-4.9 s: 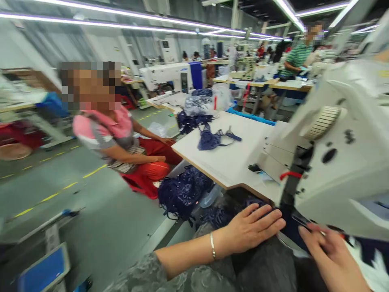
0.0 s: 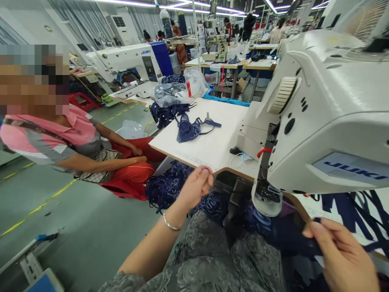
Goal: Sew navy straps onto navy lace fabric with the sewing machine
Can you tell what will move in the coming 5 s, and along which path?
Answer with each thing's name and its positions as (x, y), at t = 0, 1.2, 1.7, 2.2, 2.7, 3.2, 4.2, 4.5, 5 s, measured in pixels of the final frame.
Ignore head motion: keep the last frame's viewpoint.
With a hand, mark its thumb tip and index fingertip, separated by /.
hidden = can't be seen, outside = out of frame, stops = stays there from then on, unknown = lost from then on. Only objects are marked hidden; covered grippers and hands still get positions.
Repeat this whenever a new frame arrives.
navy lace bra: (274, 227) (260, 225) (273, 221) (253, 222) (257, 223) (234, 207) (232, 205) (266, 202) (258, 198)
left hand: (210, 169)/(210, 174) (253, 219)/(259, 214) (266, 223)/(267, 218) (250, 212)/(249, 210) (261, 229)/(257, 235) (265, 228)/(258, 232) (274, 228)/(266, 229) (268, 206)/(273, 200) (264, 218)/(277, 212)
right hand: (305, 221)/(305, 219) (272, 225)/(263, 202) (285, 218)/(280, 211) (272, 227)/(266, 231) (265, 228)/(255, 220) (274, 229)/(275, 230) (279, 223)/(277, 223) (278, 201)/(276, 198) (284, 190)/(279, 191)

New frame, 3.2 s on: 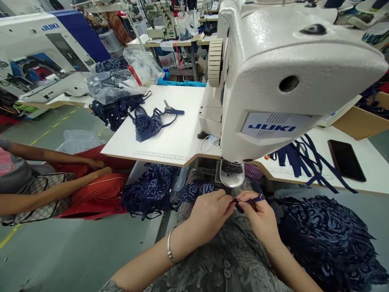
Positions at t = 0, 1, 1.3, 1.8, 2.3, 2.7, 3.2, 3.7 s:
navy lace bra: (204, 193) (200, 192) (230, 179) (224, 178) (218, 175) (218, 173) (218, 172) (213, 175)
left hand: (232, 202)/(228, 207) (238, 201)/(233, 203) (231, 183)/(235, 176) (231, 194)/(240, 185) (238, 186)/(238, 174) (239, 185)/(238, 172) (239, 184)/(239, 171) (237, 184)/(235, 171)
right hand: (240, 200)/(241, 201) (242, 194)/(241, 194) (239, 174)/(238, 173) (243, 163)/(240, 165) (240, 156)/(234, 152) (240, 153)/(234, 149) (240, 154)/(234, 155) (239, 156)/(233, 157)

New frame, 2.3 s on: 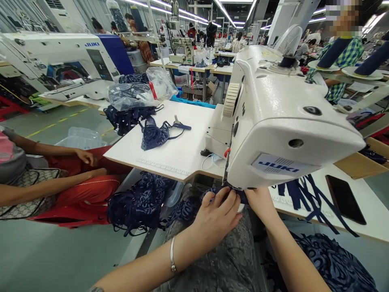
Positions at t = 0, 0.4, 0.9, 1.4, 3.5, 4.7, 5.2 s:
navy lace bra: (219, 196) (219, 194) (219, 192) (212, 194) (194, 214) (174, 217) (174, 217)
navy lace bra: hidden hidden hidden hidden (326, 272) (211, 229) (203, 233)
left hand: (239, 212)/(240, 199) (239, 211)/(240, 196) (239, 210)/(240, 196) (238, 210)/(237, 195) (176, 215)/(176, 217) (201, 203)/(209, 223) (222, 237)/(225, 227)
right hand: (243, 180)/(237, 175) (243, 177)/(237, 172) (242, 178)/(236, 177) (241, 180)/(235, 179) (337, 262)/(341, 262) (227, 239)/(225, 221) unknown

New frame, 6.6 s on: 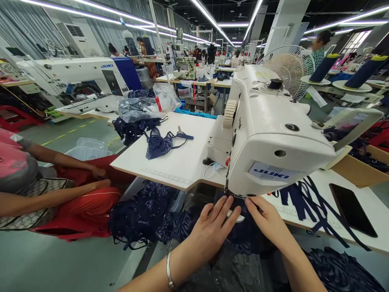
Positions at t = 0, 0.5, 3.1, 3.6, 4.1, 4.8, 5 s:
navy lace bra: (244, 227) (244, 227) (223, 229) (248, 236) (247, 236) (244, 233) (244, 233)
left hand: (228, 224)/(239, 210) (230, 222)/(238, 207) (212, 223)/(222, 212) (226, 230)/(238, 213) (226, 223)/(238, 207) (224, 218)/(234, 205) (224, 217)/(235, 205)

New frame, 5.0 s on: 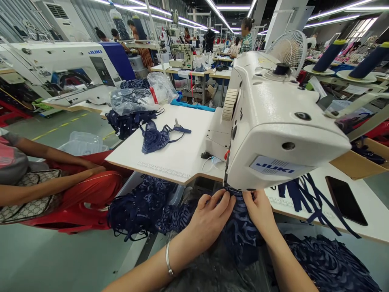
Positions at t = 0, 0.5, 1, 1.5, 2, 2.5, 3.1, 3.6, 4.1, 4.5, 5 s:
navy lace bra: (242, 225) (243, 227) (240, 222) (240, 216) (241, 226) (243, 213) (244, 213) (247, 210) (247, 208) (245, 205) (245, 204)
navy strap: hidden hidden (283, 170) (292, 180) (263, 192) (258, 193) (252, 193) (245, 195) (242, 195) stops
left hand: (223, 210)/(233, 198) (229, 212)/(236, 202) (236, 247)/(245, 209) (242, 216)/(240, 200) (227, 218)/(237, 212) (233, 222)/(245, 211) (230, 219)/(245, 210) (236, 220)/(247, 210) (237, 220)/(247, 208) (242, 217)/(244, 201) (243, 216)/(244, 198)
right hand: (245, 189)/(246, 191) (248, 189)/(248, 192) (272, 173)/(274, 176) (301, 181)/(292, 185) (256, 188)/(255, 198) (245, 192)/(246, 191) (245, 191)/(245, 192) (248, 188)/(247, 189) (246, 186)/(245, 182) (242, 181)/(240, 175) (242, 180)/(235, 178)

